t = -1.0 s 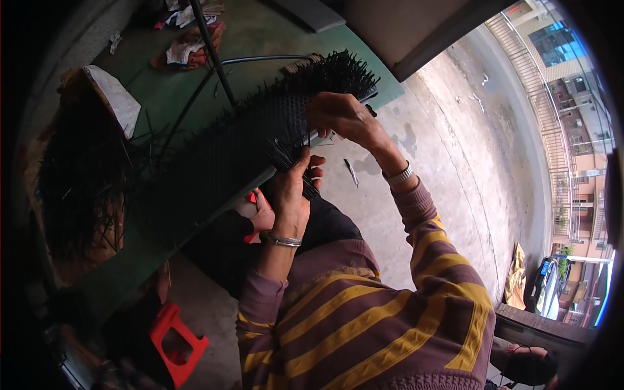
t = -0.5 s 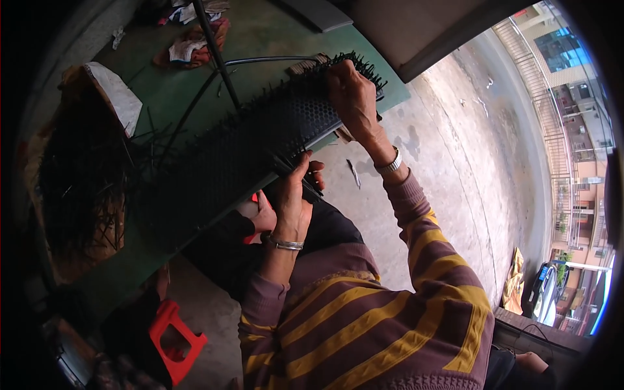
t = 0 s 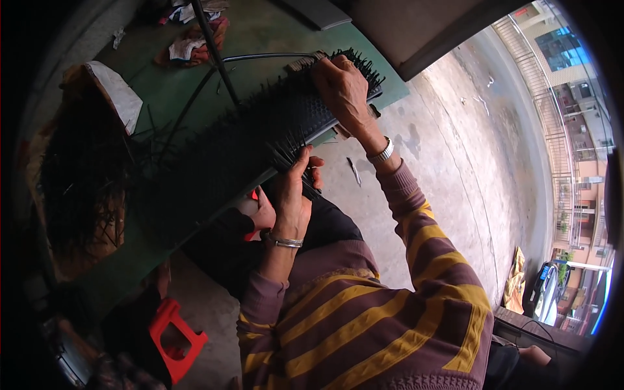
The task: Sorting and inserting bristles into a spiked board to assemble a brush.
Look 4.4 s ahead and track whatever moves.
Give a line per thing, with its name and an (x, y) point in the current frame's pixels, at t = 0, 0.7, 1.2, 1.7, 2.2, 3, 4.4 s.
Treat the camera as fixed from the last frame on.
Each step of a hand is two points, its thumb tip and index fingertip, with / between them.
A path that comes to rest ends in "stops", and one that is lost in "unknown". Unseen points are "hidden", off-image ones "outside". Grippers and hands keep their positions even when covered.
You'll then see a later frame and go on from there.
bundle of black bristles: (295, 169) (301, 169) (302, 164) (303, 167) (305, 163) stops
left hand: (304, 148)/(311, 148) (310, 146)/(316, 142) (310, 141)/(317, 140) (310, 144)/(314, 146) (311, 144)/(317, 145) (314, 142)/(321, 142) (317, 139)/(323, 139)
right hand: (317, 75)/(320, 73) (320, 125)/(319, 122) (341, 77)/(338, 73) (340, 77)/(336, 72) (328, 83)/(322, 75) (349, 77)/(349, 74) (329, 78)/(327, 76)

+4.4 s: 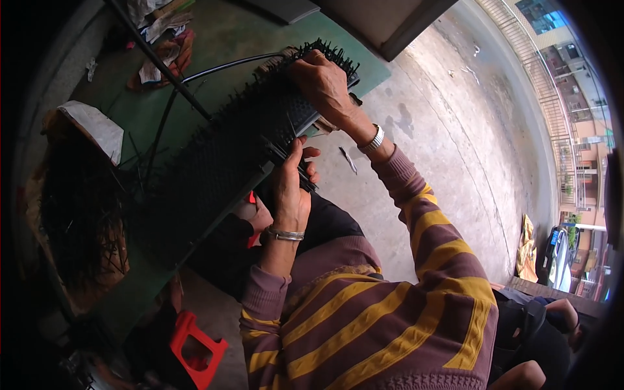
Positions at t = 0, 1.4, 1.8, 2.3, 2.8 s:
right hand: (298, 74)/(296, 72) (324, 74)/(323, 73) (319, 75)/(318, 74) (310, 77)/(311, 76) (314, 82)/(306, 72)

